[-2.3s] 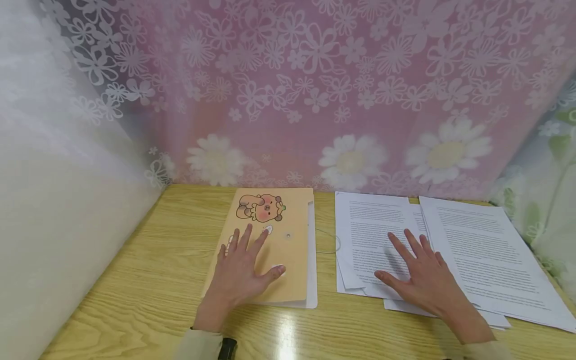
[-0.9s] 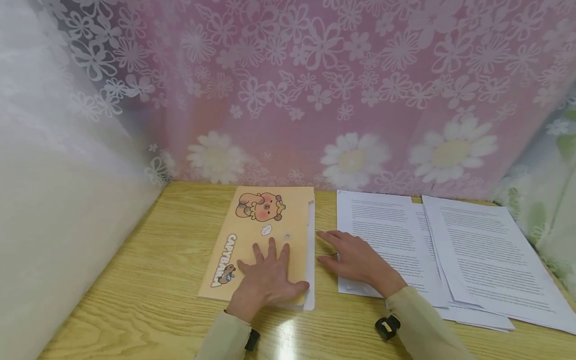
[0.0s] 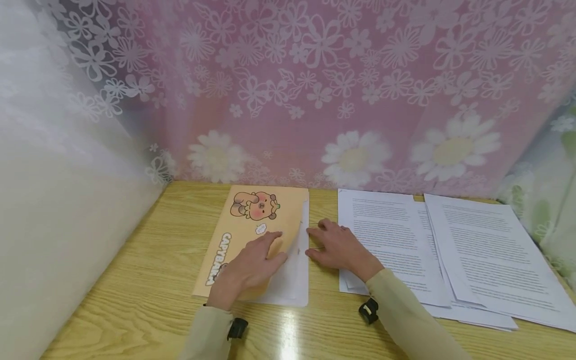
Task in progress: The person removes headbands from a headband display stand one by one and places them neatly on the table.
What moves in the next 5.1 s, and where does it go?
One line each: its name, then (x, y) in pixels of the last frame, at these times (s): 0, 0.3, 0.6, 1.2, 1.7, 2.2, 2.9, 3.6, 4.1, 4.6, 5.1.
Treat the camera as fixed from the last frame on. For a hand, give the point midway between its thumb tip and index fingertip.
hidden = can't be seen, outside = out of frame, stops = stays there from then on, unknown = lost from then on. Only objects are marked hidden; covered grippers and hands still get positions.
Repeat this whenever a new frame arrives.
left hand: (290, 241) (291, 243) (289, 245) (278, 241) (265, 231) (262, 230) (252, 227) stops
right hand: (312, 241) (313, 241) (312, 241) (313, 241) (313, 241) (314, 241) (316, 238) (355, 230) (383, 229) (409, 233) (411, 239)

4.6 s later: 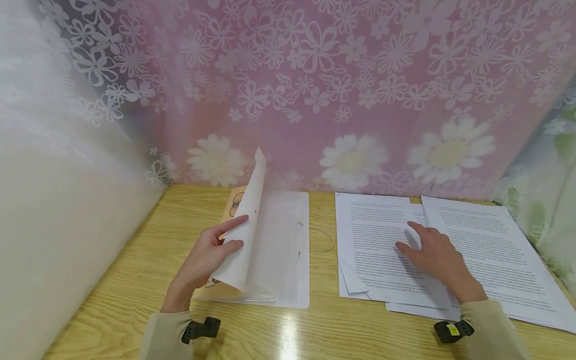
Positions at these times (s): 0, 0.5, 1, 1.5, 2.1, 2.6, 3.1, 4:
stack of printed papers: (385, 244) (385, 244) (384, 244) (379, 246) (389, 234) (387, 226) (360, 224) (319, 225)
right hand: (406, 234) (409, 240) (413, 236) (415, 233) (430, 225) (430, 221) (405, 219) (361, 214)

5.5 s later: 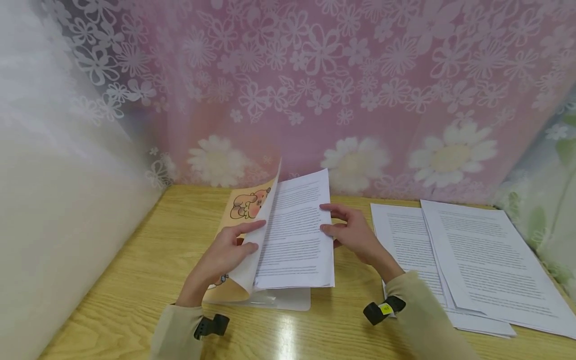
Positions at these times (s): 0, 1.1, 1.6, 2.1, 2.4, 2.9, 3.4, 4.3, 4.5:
stack of printed papers: (290, 230) (280, 232) (279, 232) (277, 232) (275, 233) (273, 229) (271, 228) stops
left hand: (268, 233) (266, 232) (265, 231) (263, 230) (262, 230) (259, 227) (254, 225) stops
right hand: (326, 216) (307, 216) (299, 216) (291, 218) (287, 219) (288, 214) (303, 213) (360, 219) (372, 220)

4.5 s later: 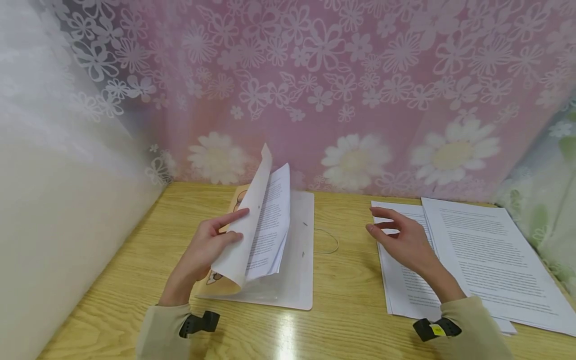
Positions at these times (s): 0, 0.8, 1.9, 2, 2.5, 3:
right hand: (374, 218) (424, 224) (502, 253) (509, 255) (523, 259) (519, 265)

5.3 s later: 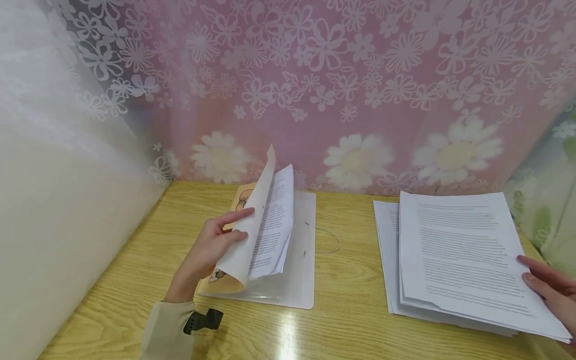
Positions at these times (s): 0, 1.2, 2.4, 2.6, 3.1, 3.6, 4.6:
stack of printed papers: (466, 257) (415, 248) (363, 238) (359, 238) (352, 235) (344, 230) (323, 225)
right hand: (521, 262) (469, 248) (415, 229) (410, 226) (404, 223) (391, 221) (372, 221)

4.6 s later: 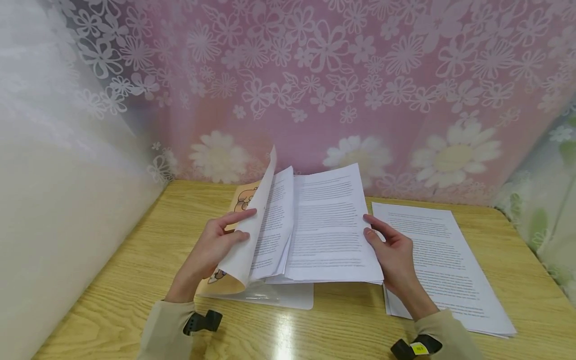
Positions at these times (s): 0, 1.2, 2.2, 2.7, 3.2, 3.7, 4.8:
stack of printed papers: (322, 226) (309, 228) (304, 230) (302, 230) (298, 230) (295, 228) (293, 234)
right hand: (371, 222) (344, 223) (327, 222) (318, 222) (310, 221) (302, 222) (314, 230)

